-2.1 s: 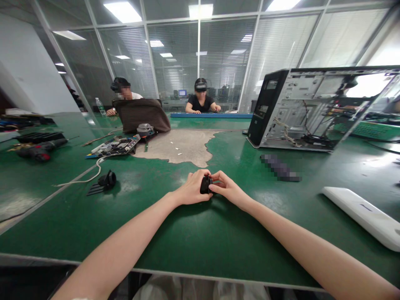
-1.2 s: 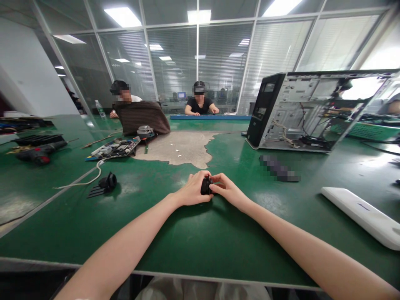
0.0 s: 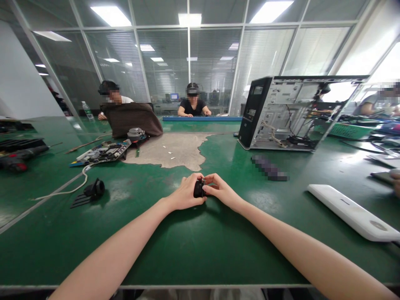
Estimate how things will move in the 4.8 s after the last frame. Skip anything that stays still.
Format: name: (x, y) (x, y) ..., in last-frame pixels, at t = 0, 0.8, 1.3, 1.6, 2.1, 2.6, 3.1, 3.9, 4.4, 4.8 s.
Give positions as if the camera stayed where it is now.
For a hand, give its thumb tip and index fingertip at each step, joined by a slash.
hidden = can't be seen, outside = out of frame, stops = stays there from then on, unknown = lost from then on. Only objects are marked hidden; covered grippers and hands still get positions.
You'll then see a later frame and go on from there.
right hand: (203, 187)/(206, 183) (203, 191)/(207, 186) (204, 192)/(206, 186) (204, 190)/(205, 183) (204, 190)/(205, 184) (204, 188)/(205, 183) (204, 189)/(205, 183) (204, 195)/(206, 186) (204, 196)/(206, 186) (204, 190)/(204, 183)

